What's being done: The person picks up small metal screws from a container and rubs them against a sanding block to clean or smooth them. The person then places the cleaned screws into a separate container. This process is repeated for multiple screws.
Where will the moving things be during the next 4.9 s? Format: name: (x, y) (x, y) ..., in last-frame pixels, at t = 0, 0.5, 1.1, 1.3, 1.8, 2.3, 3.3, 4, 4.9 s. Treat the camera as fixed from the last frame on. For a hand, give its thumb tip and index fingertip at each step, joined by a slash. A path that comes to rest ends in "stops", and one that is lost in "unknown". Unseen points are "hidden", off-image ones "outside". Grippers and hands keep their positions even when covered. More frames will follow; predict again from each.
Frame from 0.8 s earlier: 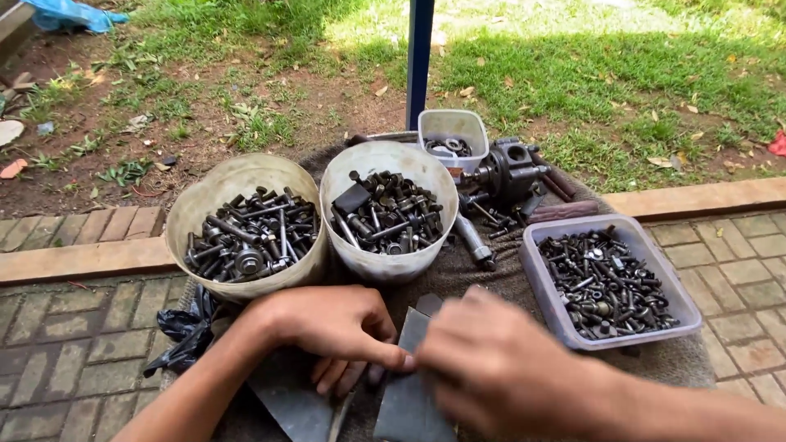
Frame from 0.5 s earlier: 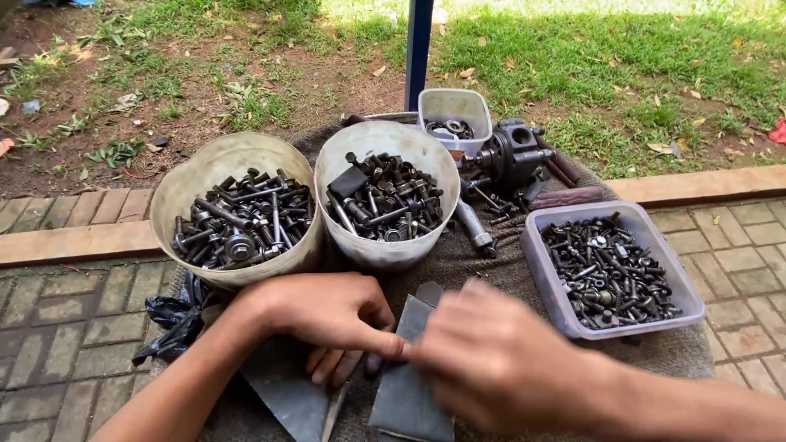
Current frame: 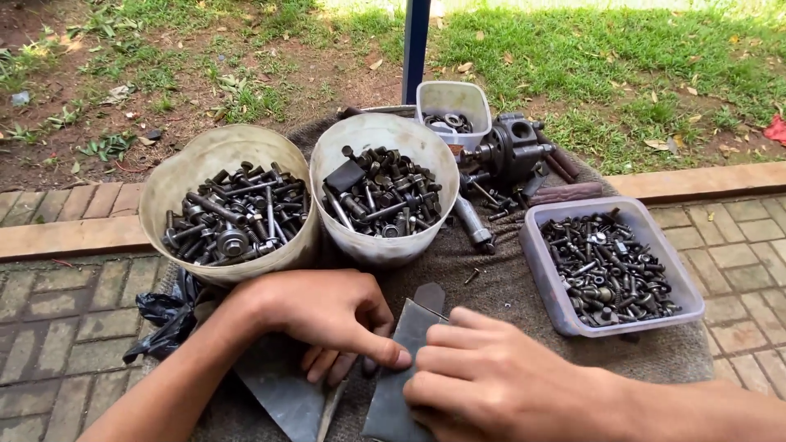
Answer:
right hand: (410, 399)/(427, 398) (423, 356)/(445, 360) (424, 382)/(447, 386) (426, 331)/(442, 329) (426, 328)/(444, 328) (426, 337)/(443, 341) (422, 375)/(433, 367) (430, 364)/(423, 357) (466, 293)/(461, 314)

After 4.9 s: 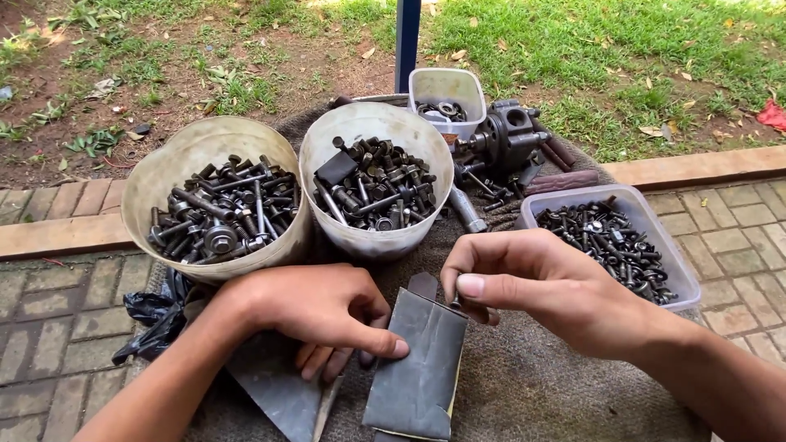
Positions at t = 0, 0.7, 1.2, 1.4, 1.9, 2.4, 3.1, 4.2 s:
small dark metal screw: (456, 302) hidden hidden hidden (427, 330) (426, 334) hidden hidden
right hand: (459, 286)/(455, 307) (422, 328)/(438, 323) (419, 320)/(439, 321) (421, 352)/(428, 346) (412, 336)/(427, 323) (410, 338)/(433, 331) (406, 366)/(430, 359) (410, 331)/(442, 333)

